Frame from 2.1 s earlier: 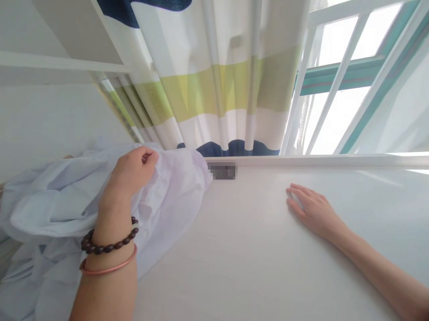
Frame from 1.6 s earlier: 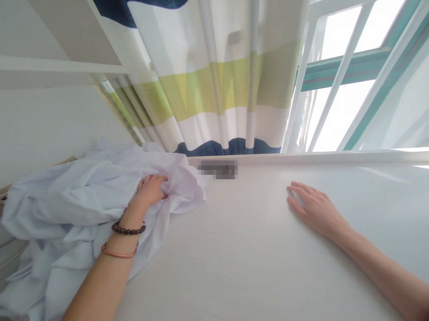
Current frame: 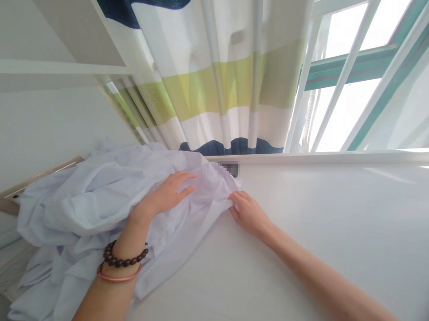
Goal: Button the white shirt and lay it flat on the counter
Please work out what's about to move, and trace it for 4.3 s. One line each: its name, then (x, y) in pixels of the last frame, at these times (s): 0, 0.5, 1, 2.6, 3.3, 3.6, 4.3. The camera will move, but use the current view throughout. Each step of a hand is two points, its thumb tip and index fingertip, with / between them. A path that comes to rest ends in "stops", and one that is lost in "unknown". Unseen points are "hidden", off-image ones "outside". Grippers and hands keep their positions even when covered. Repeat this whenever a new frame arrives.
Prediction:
white shirt: (191, 210) (218, 200) (247, 210) (324, 203) (330, 217) (330, 215) (326, 214)
pile of white garments: (90, 210) (86, 209) (94, 228) (116, 218) (116, 218) (126, 214) (105, 218)
left hand: (193, 186)/(195, 178) (168, 193)/(175, 181) (131, 188)/(131, 174) (161, 191)/(169, 173) (171, 196)/(175, 185) (201, 200)/(197, 195) (150, 204)/(154, 197)
right hand: (233, 203)/(226, 202) (323, 166)/(322, 164) (340, 204)/(329, 207) (335, 161)/(336, 129) (330, 201)/(331, 205) (326, 200)/(330, 205) (324, 201)/(329, 206)

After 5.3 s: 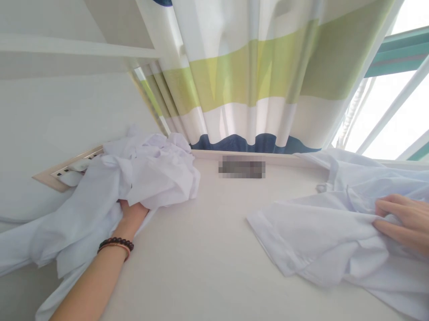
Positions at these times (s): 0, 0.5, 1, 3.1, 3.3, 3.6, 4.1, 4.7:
white shirt: (352, 230) (352, 230) (352, 230) (352, 230) (352, 230) (352, 230) (352, 230) (364, 255)
pile of white garments: (114, 196) (108, 216) (118, 201) (113, 203) (139, 197) (141, 197) (155, 200) (230, 169)
left hand: (162, 199)/(165, 197) (178, 195)/(179, 178) (175, 173)/(180, 170) (146, 152)/(143, 137) (195, 163)/(196, 158) (195, 167)/(194, 159) (225, 175)/(225, 163) (208, 172)/(209, 167)

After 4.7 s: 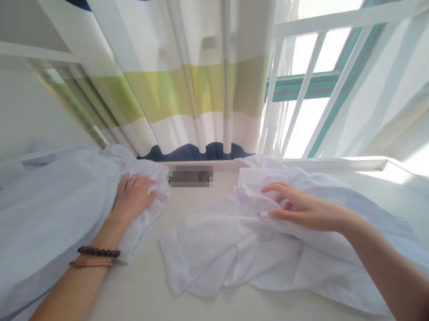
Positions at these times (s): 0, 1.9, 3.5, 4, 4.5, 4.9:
white shirt: (282, 239) (287, 231) (280, 237) (277, 238) (273, 243) (264, 241)
left hand: (154, 189)/(156, 183) (253, 181)/(248, 182) unknown
right hand: (274, 212)/(266, 199) (344, 142)/(304, 157) (292, 176)/(281, 165) (296, 206)/(292, 209) (280, 183)/(279, 168) (272, 189)/(265, 183)

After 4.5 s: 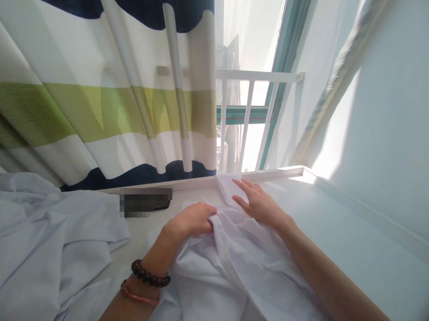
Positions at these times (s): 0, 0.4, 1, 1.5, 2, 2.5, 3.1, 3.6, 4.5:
white shirt: (235, 263) (229, 263) (231, 268) (227, 275) (234, 276) (219, 277) (208, 276) (215, 270) (230, 277)
left hand: (217, 226)/(217, 227) (223, 220)/(219, 222) (224, 225)/(221, 228) (212, 229)/(208, 232) (201, 220)/(198, 224) (172, 211)/(172, 208) (176, 219)/(176, 208) (143, 200)/(137, 204) (203, 261)/(209, 221)
right hand: (235, 199)/(234, 184) (232, 205)/(226, 199) (231, 218)/(233, 224) (236, 209)/(232, 204) (253, 204)/(254, 206) (244, 223)/(247, 232) (231, 225)/(235, 225) (271, 230)/(275, 226) (253, 198)/(255, 212)

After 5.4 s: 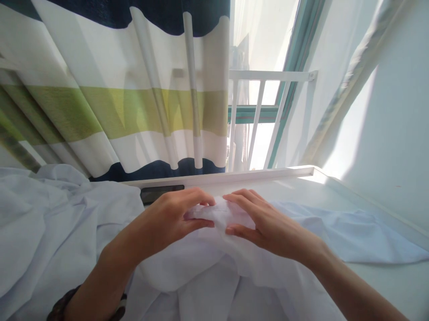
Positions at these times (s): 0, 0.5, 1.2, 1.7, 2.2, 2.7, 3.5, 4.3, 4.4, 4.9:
white shirt: (235, 266) (233, 267) (233, 268) (231, 261) (231, 264) (234, 270) (224, 273) (206, 240) (202, 252) (212, 257)
left hand: (213, 223)/(212, 209) (214, 228)/(211, 215) (219, 224)/(216, 220) (205, 218)/(207, 208) (208, 214)/(207, 217) (205, 227)/(203, 221) (206, 219)/(202, 217) (124, 173)/(108, 178) (125, 182)/(108, 188) (159, 207)/(153, 203)
right hand: (227, 232)/(221, 205) (235, 215)/(235, 214) (229, 226)/(229, 221) (254, 200)/(254, 204) (237, 214)/(243, 219) (238, 216)/(252, 222) (237, 221)/(233, 211) (296, 186)/(287, 187) (291, 185)/(283, 185) (253, 199)/(248, 191)

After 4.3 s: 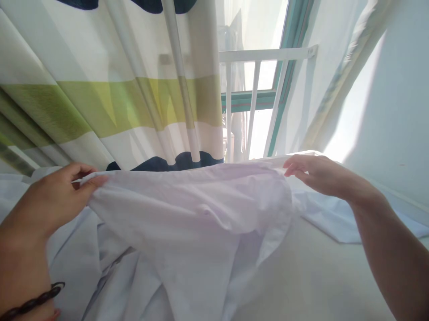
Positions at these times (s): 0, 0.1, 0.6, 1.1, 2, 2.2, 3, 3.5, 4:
white shirt: (204, 232) (201, 244) (211, 248) (223, 242) (228, 245) (231, 247) (236, 253) (239, 257) (238, 257)
left hand: (113, 171)/(97, 178) (117, 180)/(100, 188) (153, 203)/(148, 200) (200, 198)/(203, 192) (202, 206)/(198, 207) (206, 208)/(203, 205) (227, 216)/(227, 210) (226, 215)/(228, 218) (222, 215)/(220, 215)
right hand: (294, 172)/(285, 174) (289, 171)/(280, 172) (249, 189)/(245, 181) (252, 183)/(248, 174) (267, 185)/(266, 185) (263, 190)/(265, 188) (254, 211)/(265, 206) (247, 226)/(245, 218) (253, 206)/(261, 221)

